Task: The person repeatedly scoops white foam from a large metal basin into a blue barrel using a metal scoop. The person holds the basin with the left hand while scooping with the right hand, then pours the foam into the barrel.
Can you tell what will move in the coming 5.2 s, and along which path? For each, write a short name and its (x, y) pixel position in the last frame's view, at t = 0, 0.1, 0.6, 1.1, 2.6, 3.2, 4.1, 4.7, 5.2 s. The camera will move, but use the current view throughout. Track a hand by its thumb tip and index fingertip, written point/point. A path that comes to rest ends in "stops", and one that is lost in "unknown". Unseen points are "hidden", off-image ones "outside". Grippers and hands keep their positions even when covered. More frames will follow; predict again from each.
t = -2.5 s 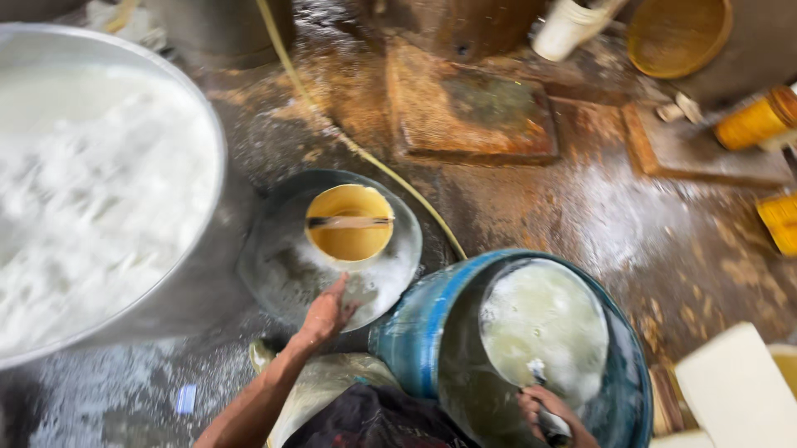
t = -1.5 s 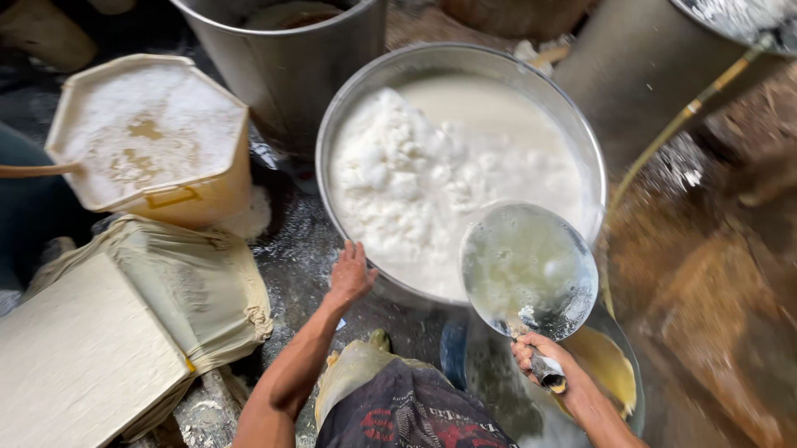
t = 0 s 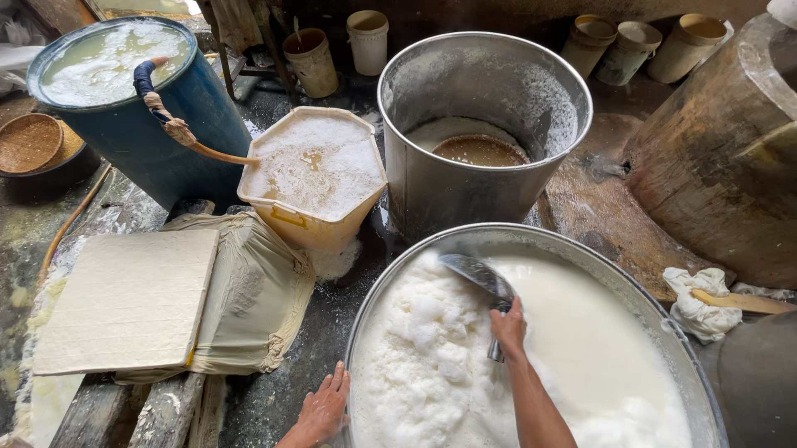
round shallow metal scoop with handle: (479, 281) (472, 286) (522, 373) outside (486, 330) outside (551, 358) (475, 303) (511, 381)
left hand: (345, 423)/(345, 373) (346, 421)/(345, 371) (356, 412)/(359, 364) (358, 406)/(359, 361) (345, 407)/(348, 370) (343, 395)/(354, 365) (333, 422)/(340, 373) (332, 422)/(336, 375) (341, 397)/(344, 374)
right hand: (492, 307)/(516, 291) (485, 314)/(512, 291) (530, 408)/(567, 387) outside (494, 359)/(527, 333) outside (528, 405)/(529, 410) (488, 332)/(512, 310) (521, 420)/(551, 389)

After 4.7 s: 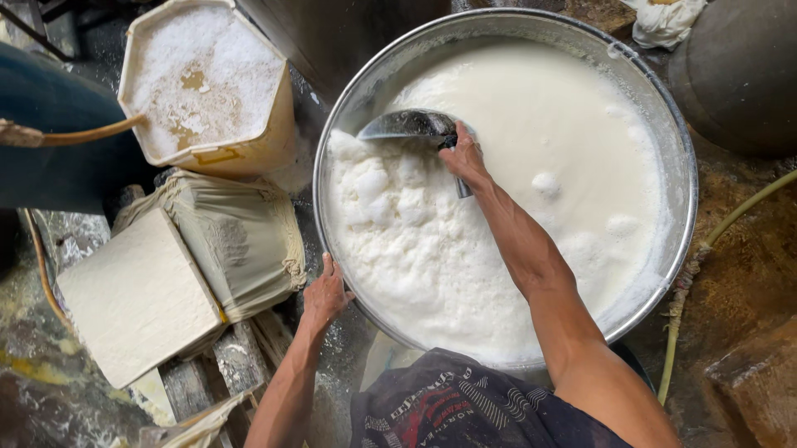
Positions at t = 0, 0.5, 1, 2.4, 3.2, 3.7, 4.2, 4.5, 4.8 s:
round shallow metal scoop with handle: (417, 127) (484, 179) (577, 237) (412, 151) (557, 212) (571, 236) (501, 133) (436, 98) (430, 146)
left hand: (353, 295)/(334, 261) (346, 274)/(339, 257) (349, 277)/(343, 253) (354, 289)/(333, 258) (351, 279)/(342, 266) (357, 287)/(339, 252) stops
right hand: (442, 148)/(456, 112) (505, 206)/(522, 165) (591, 287)/(612, 262) (439, 164)/(440, 126) (576, 244)/(605, 210) (565, 292)/(585, 274) (503, 177)/(505, 180) (466, 134)/(473, 111) (457, 157)/(461, 128)

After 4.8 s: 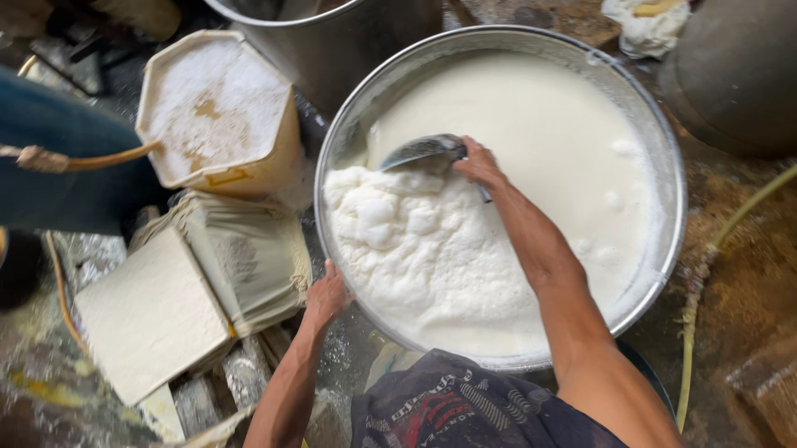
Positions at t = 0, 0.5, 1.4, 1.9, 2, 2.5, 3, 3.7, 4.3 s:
round shallow metal scoop with handle: (426, 153) (515, 188) (530, 189) (428, 112) (413, 118) (438, 173) (511, 232) (577, 410) outside
left hand: (355, 293)/(338, 269) (351, 277)/(341, 263) (356, 293)/(338, 259) (353, 294)/(333, 265) (353, 294)/(332, 265) (355, 289)/(336, 258) (349, 280)/(342, 252) (378, 352)/(380, 311) outside
right hand: (452, 162)/(455, 135) (537, 205)/(546, 182) (525, 237)/(529, 242) (453, 144)/(458, 129) (439, 142)/(442, 126) (464, 189)/(468, 168) (521, 253)/(545, 224) outside outside

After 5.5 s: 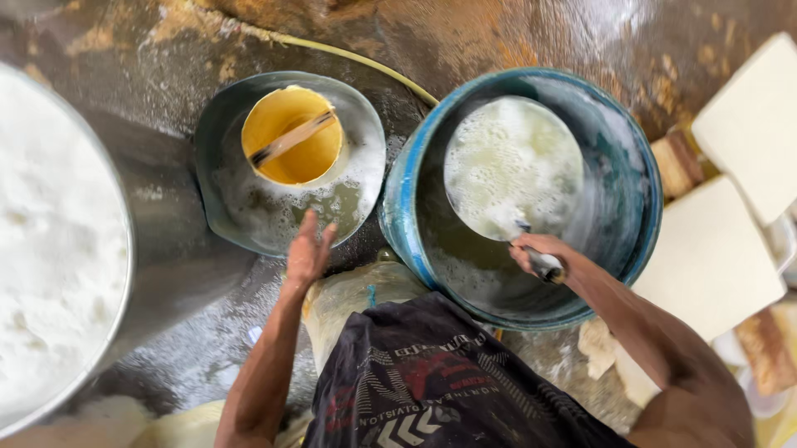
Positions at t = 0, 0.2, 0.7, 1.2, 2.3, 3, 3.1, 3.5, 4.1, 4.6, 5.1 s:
round shallow metal scoop with handle: (513, 172) (526, 158) (369, 131) (118, 195) (37, 65) (568, 153) (577, 175) (516, 196) (523, 136) (345, 120) (116, 194)
left hand: (334, 226)/(311, 208) (264, 240)/(231, 231) (96, 310)/(46, 324) (65, 335)/(9, 359) (58, 338)/(0, 365) (411, 197)/(398, 162) (419, 200)/(404, 164) (413, 198)/(399, 159) (292, 209)/(247, 191) (145, 326)/(90, 345) (110, 349)/(55, 368)
right hand: (514, 239)/(524, 253) (543, 234)/(556, 250) (418, 190)/(421, 205) (193, 224)/(204, 232) (137, 100)/(145, 89) (556, 203)/(555, 215) (564, 220)/(565, 232) (488, 219)/(481, 229) (525, 201)/(529, 212) (391, 176)/(395, 187) (194, 223)/(204, 229)

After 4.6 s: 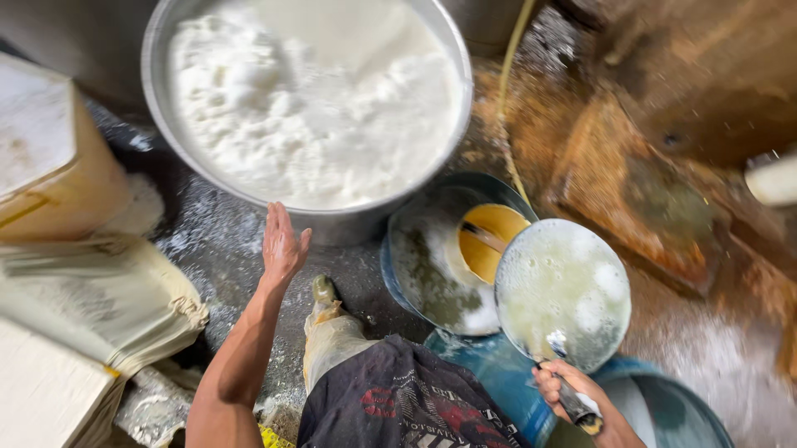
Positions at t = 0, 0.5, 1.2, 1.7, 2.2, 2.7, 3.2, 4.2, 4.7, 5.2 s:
round shallow metal scoop with handle: (562, 299) (402, 161) (397, 13) (266, 19) (243, 80) (344, 78) (428, 102) (246, 32) (282, 95) (385, 109)
left hand: (308, 231)/(277, 201) (270, 211)/(237, 180) (267, 223)/(226, 196) (260, 230)/(219, 200) (258, 230)/(218, 201) (246, 205)/(231, 202) (262, 223)/(223, 194) (257, 227)/(218, 206) (249, 217)/(219, 201) (254, 218)/(238, 207)
right hand: (544, 362)/(534, 369) (407, 223)/(406, 232) (424, 66)/(434, 49) (294, 44)/(298, 39) (282, 94)/(273, 54) (376, 96)/(377, 59) (444, 146)/(451, 136) (281, 61)/(282, 51) (320, 110)/(318, 79) (414, 138)/(423, 115)

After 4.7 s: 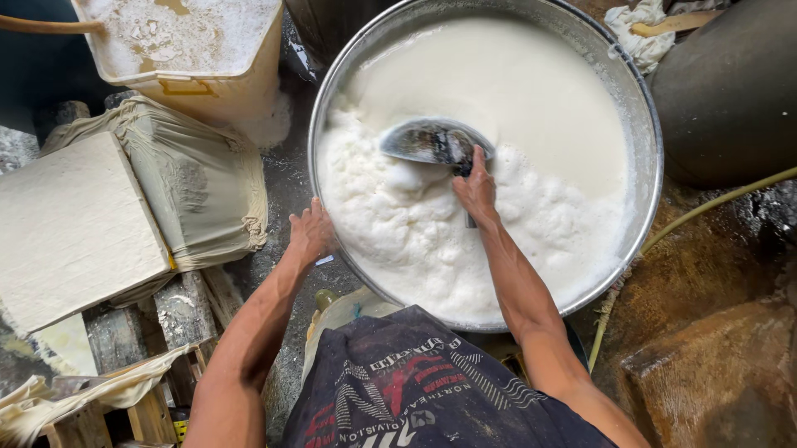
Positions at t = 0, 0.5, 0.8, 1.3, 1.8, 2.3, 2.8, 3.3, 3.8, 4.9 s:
round shallow metal scoop with handle: (436, 144) (523, 217) (540, 246) (509, 145) (424, 80) (423, 146) (458, 214) (496, 286) (593, 353) (451, 63)
left hand: (334, 238)/(321, 206) (337, 243)/(332, 220) (340, 240)/(330, 210) (335, 250)/(322, 205) (334, 254)/(317, 210) (344, 247)/(323, 202) (329, 230)/(332, 197) (334, 224)/(339, 205) (326, 223)/(329, 211) (326, 249)/(312, 209)
right hand: (459, 182)/(480, 147) (529, 266)/(556, 248) (524, 304)/(544, 293) (491, 200)/(490, 208) (436, 127)/(445, 115) (435, 182)/(467, 152) (465, 252)/(500, 228) (513, 327)/(543, 295) (644, 426)/(676, 374) (474, 97)/(489, 73)

